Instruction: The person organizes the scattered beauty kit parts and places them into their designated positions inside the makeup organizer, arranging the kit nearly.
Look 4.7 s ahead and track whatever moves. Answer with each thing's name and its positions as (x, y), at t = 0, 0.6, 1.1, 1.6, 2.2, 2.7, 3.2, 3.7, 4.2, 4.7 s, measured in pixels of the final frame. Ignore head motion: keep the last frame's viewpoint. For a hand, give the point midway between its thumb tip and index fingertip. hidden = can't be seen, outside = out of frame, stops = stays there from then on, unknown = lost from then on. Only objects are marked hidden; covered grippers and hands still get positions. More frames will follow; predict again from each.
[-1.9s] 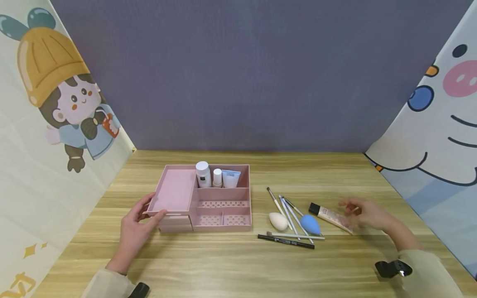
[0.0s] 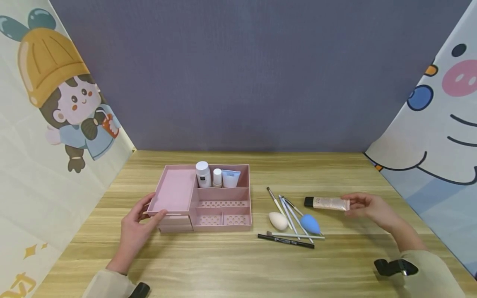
beige BB cream tube with black cap: (327, 204) (322, 199) (314, 194) (310, 187) (300, 180) (290, 171) (277, 166) (266, 163) (255, 163) (248, 166)
right hand: (348, 206) (343, 195) (330, 185) (321, 174) (310, 165) (300, 155) (288, 150) (277, 146) (268, 148) (256, 153)

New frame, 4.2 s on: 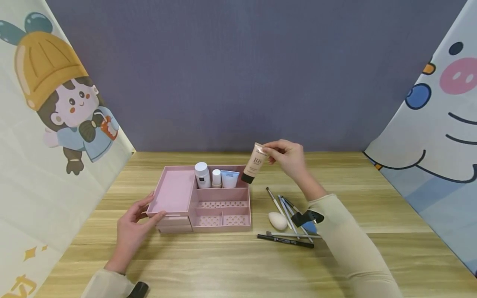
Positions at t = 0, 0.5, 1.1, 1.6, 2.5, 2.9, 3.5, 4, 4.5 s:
beige BB cream tube with black cap: (254, 163) (247, 167) (243, 173) (242, 177) (241, 182) stops
right hand: (266, 148) (255, 154) (249, 160) (247, 167) (243, 175) (243, 175) (259, 172) (273, 187) (282, 206)

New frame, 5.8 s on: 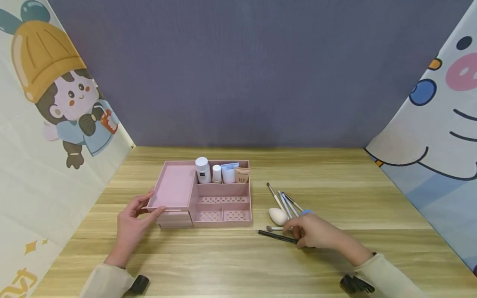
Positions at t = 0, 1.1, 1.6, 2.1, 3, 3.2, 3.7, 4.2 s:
black eyebrow pencil: (286, 239) (287, 233) (279, 220) (265, 205) (245, 193) (241, 192) (234, 192) (229, 190)
right hand: (293, 243) (294, 238) (286, 223) (271, 209) (252, 196) (248, 194) (242, 195) (235, 192)

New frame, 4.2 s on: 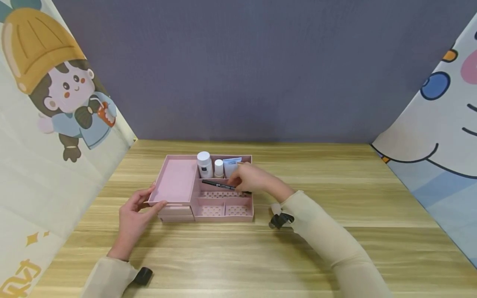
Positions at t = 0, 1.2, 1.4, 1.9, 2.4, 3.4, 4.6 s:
black eyebrow pencil: (227, 187) (221, 198) (216, 201) stops
right hand: (233, 190) (231, 192) (232, 189) (242, 186) (260, 190) (279, 209) (280, 214)

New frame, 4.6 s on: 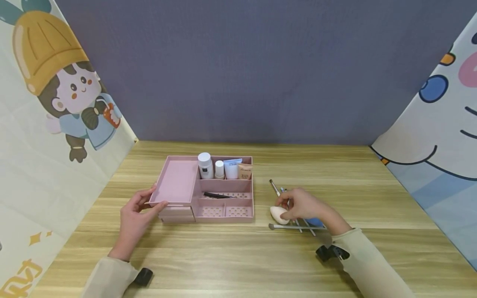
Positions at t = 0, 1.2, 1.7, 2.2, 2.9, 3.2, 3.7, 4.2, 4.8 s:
cream makeup sponge: (279, 214) (262, 199) (250, 200) (237, 203) (221, 206) (217, 207) (213, 210) stops
right hand: (282, 214) (265, 199) (252, 200) (239, 203) (223, 206) (218, 207) (215, 211) (216, 211) (227, 205)

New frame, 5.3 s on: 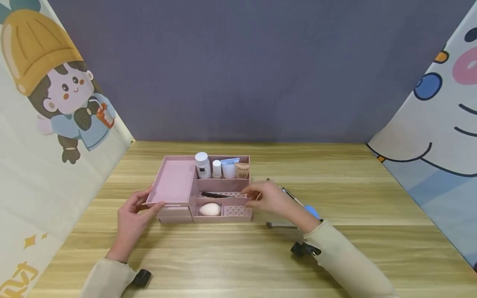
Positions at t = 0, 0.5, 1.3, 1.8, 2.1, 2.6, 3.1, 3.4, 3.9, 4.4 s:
blue makeup sponge: (312, 212) (312, 212) (312, 212) (311, 215) (312, 216) (311, 212) (300, 201) (291, 198) (274, 200) (260, 203)
right hand: (245, 201) (267, 200) (303, 206) (312, 215) (312, 218) (310, 212) (300, 202) (293, 199) (278, 201) (264, 205)

